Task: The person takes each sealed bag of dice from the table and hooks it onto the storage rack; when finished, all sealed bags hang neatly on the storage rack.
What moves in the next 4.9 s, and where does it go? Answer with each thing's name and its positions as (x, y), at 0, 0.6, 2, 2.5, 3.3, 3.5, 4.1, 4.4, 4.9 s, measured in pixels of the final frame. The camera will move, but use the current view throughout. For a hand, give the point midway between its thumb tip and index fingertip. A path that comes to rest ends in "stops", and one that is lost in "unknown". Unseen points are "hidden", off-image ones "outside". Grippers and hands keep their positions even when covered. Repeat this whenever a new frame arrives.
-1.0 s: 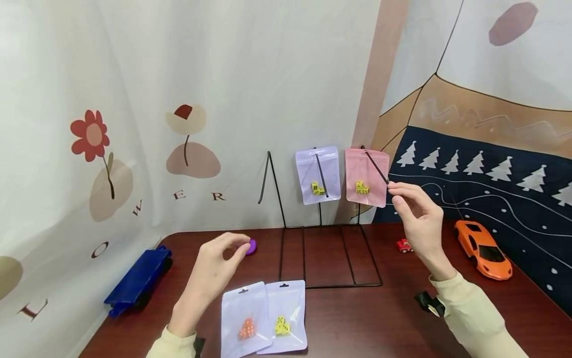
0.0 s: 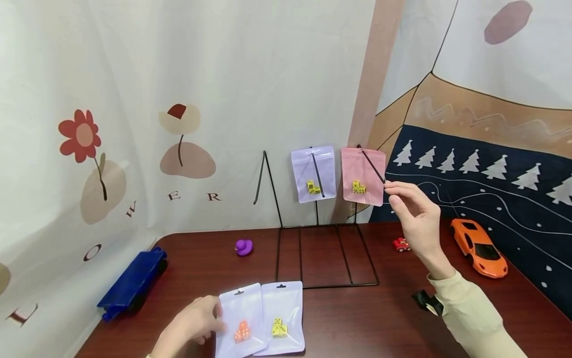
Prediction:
lavender bag of orange dice: (240, 321) (247, 320) (256, 273) (253, 253) (254, 243) (257, 239) (256, 228) (256, 224) (260, 213)
left hand: (215, 325) (218, 322) (224, 275) (218, 263) (223, 253) (226, 248) (225, 235) (227, 231) (232, 220)

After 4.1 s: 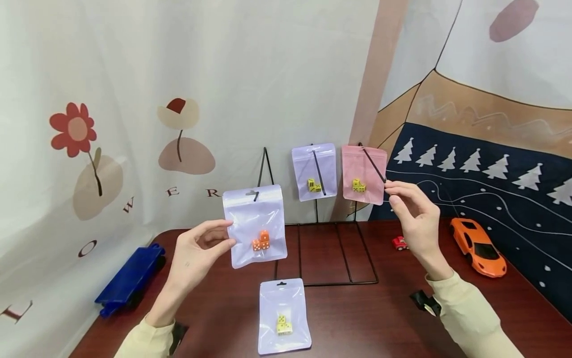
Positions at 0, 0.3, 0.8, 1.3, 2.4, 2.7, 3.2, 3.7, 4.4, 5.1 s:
lavender bag of orange dice: (256, 226) (256, 222) (260, 211) (259, 203) (263, 185) (266, 180) (267, 180) (264, 180) (270, 179) (270, 179)
left hand: (225, 233) (226, 228) (231, 218) (233, 209) (240, 188) (243, 182) (242, 182) (238, 188) (240, 237) (253, 303)

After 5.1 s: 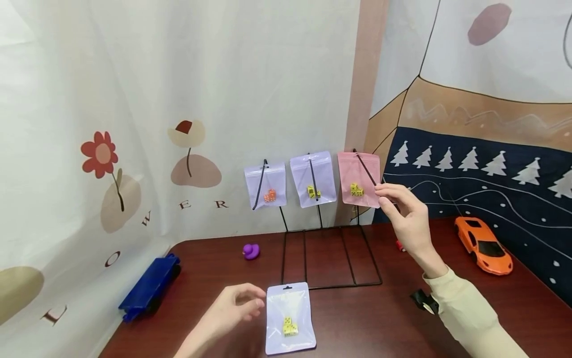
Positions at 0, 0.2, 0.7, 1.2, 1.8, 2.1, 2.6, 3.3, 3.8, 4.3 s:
lavender bag of yellow dice: (290, 318) (290, 318) (290, 318) (290, 318) (294, 317) (294, 317) (290, 312) (283, 283) (274, 266) (261, 245)
left hand: (256, 302) (259, 311) (256, 324) (261, 320) (264, 320) (267, 326) (266, 317) (258, 293) (247, 281) (232, 261)

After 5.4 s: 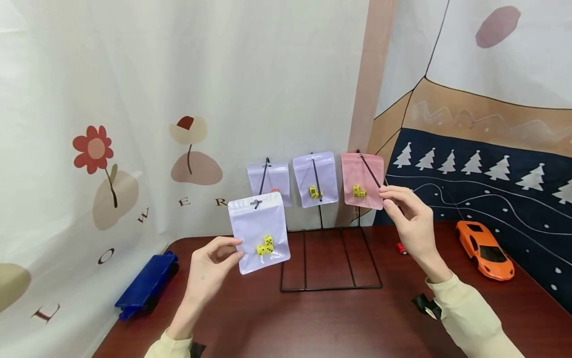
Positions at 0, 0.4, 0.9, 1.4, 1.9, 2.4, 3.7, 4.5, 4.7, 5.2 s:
lavender bag of yellow dice: (260, 233) (261, 230) (263, 228) (263, 223) (265, 218) (265, 215) (267, 204) (268, 196) stops
left hand: (235, 248) (237, 246) (239, 243) (240, 237) (241, 232) (242, 229) (246, 217) (247, 207) (245, 205) (245, 203)

